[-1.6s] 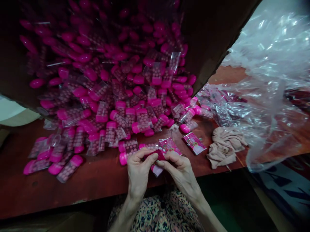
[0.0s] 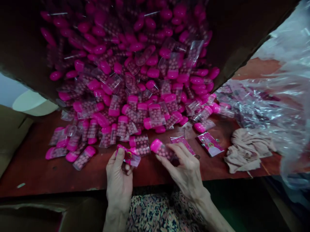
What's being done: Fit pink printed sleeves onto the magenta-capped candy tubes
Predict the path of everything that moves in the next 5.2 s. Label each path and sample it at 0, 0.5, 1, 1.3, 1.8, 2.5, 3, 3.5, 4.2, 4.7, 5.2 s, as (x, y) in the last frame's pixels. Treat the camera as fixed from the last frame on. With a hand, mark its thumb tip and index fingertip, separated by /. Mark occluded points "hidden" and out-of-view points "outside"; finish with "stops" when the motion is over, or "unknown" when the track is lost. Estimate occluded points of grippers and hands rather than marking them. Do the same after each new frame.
pink printed sleeve: (129, 156) (138, 151) (139, 152) (140, 152) (142, 148) (147, 148) (151, 148) (150, 146) (159, 153) (97, 173) hidden
magenta-capped candy tube: (162, 150) (162, 164) (164, 161) (161, 164) (160, 162) (164, 163) (165, 162) (162, 160) (160, 154) (99, 172) hidden
left hand: (123, 147)/(123, 153) (132, 143)/(132, 149) (135, 144)/(133, 149) (136, 144)/(135, 150) (147, 147)/(143, 148) (161, 156)/(158, 148) (162, 157)/(158, 148) (160, 155)/(160, 153) (165, 163)/(165, 159) (111, 181)/(113, 180) (100, 172)/(100, 166)
right hand: (161, 155)/(164, 147) (159, 169)/(165, 163) (163, 165)/(168, 160) (158, 169)/(163, 164) (159, 168)/(164, 161) (163, 169)/(168, 162) (162, 166)/(168, 160) (160, 164)/(166, 158) (163, 164)/(166, 145) (157, 171)/(158, 152) (185, 150)/(183, 147)

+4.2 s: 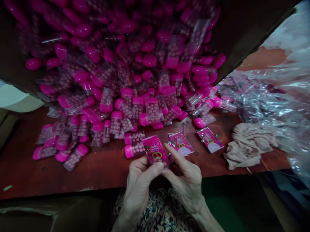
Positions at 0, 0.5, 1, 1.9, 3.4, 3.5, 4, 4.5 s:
pink printed sleeve: (156, 151) (87, 175) hidden hidden hidden hidden hidden hidden
magenta-capped candy tube: (157, 153) (87, 175) hidden hidden hidden hidden hidden hidden
pink printed sleeve: (181, 144) (181, 144) (177, 143) (175, 142) (113, 156) (111, 154) (121, 149) (129, 143)
magenta-capped candy tube: (135, 150) (135, 150) (135, 150) (135, 150) (134, 151) (137, 153) (144, 157) (146, 156)
left hand: (162, 163)/(162, 159) (102, 184)/(106, 181) (90, 175)/(91, 167) (175, 147)/(176, 144) (106, 149)/(108, 151) (103, 148)/(106, 150) (112, 143)/(117, 144) (126, 142)/(126, 141)
right hand: (160, 163)/(164, 143) (154, 172)/(154, 151) (184, 147)/(182, 144) (183, 152)/(179, 147) (142, 155)/(139, 150) (142, 158)/(142, 155) (145, 161)/(150, 157) (149, 162)/(152, 156)

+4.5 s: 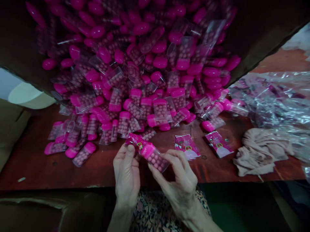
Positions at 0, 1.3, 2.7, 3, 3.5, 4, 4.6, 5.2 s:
pink printed sleeve: (137, 144) (138, 146) (138, 144) (141, 144) (140, 146) (143, 148) (144, 153) (143, 150)
left hand: (135, 142)/(134, 142) (149, 151)/(143, 142) (145, 151)/(148, 146) (150, 152)/(149, 148) (147, 151)/(150, 150) (149, 154)/(150, 152) (134, 148)/(132, 147) (127, 148)/(134, 141)
right hand: (157, 163)/(161, 158) (155, 167)/(159, 160) (150, 165)/(156, 157) (152, 161)/(156, 155) (152, 162)/(154, 154) (155, 161)/(158, 151) (154, 165)/(153, 155) (154, 163)/(157, 153)

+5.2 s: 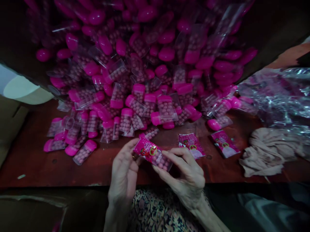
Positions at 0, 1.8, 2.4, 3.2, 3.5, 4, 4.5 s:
pink printed sleeve: (191, 145) (191, 145) (186, 139) (166, 139) (167, 141) (163, 145) (164, 145)
stack of pink printed sleeves: (225, 144) (225, 144) (224, 140) (188, 145) stops
loose stack of pink printed sleeves: (192, 146) (192, 146) (186, 139) (166, 140) (167, 142) stops
crumpled beige cloth: (269, 151) (286, 149) (290, 145) (264, 154) (251, 152) (254, 148) (244, 152)
left hand: (130, 147)/(137, 140) (144, 175)/(145, 164) (199, 157)/(202, 151) (177, 154)/(180, 149) (180, 155)/(182, 149) (221, 158)/(220, 153) (171, 156)/(170, 157)
right hand: (158, 163)/(162, 153) (259, 154)/(252, 154) (230, 142)/(232, 139) (218, 157)/(216, 144) (225, 151)/(220, 150) (231, 151)/(223, 148) (211, 149)/(212, 142)

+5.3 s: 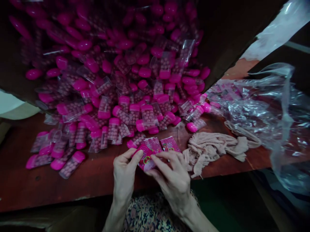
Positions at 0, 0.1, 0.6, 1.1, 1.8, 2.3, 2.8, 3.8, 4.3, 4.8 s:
pink printed sleeve: (146, 158) (147, 158) (147, 158) (142, 162) (139, 166) (141, 166) (139, 165) (113, 158) (116, 157) (121, 159)
magenta-capped candy tube: (136, 140) (136, 140) (136, 140) (136, 140) (136, 140) (136, 140) (136, 140) (131, 144) (136, 154) (138, 159)
left hand: (143, 150)/(144, 153) (144, 151)/(142, 149) (144, 153)/(143, 153) (138, 156)/(135, 154) (134, 160)/(131, 157) (124, 160)/(128, 160) (140, 167)/(141, 167) (106, 156)/(107, 158) (108, 155)/(109, 157) (114, 154)/(111, 155)
right hand: (152, 166)/(152, 154) (150, 167)/(156, 149) (154, 161)/(150, 167) (148, 161)/(147, 167) (146, 167)/(145, 169) (151, 162)/(152, 175) (147, 162)/(150, 175) (136, 149)/(135, 140) (135, 158)/(141, 152) (137, 166)/(141, 156)

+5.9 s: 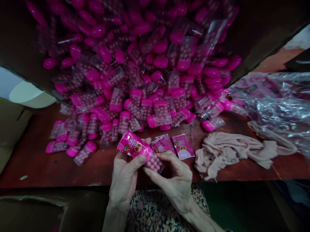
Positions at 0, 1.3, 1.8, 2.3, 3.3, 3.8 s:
pink printed sleeve: (133, 146) (134, 142) (136, 140) (137, 140) (138, 140) (133, 142)
left hand: (146, 153)/(141, 140) (141, 148)/(151, 146) (148, 147)/(154, 143) (149, 146)/(155, 144) (143, 147)/(154, 144) (139, 148)/(148, 145)
right hand: (147, 168)/(156, 159) (149, 165)/(156, 159) (150, 161)/(158, 155) stops

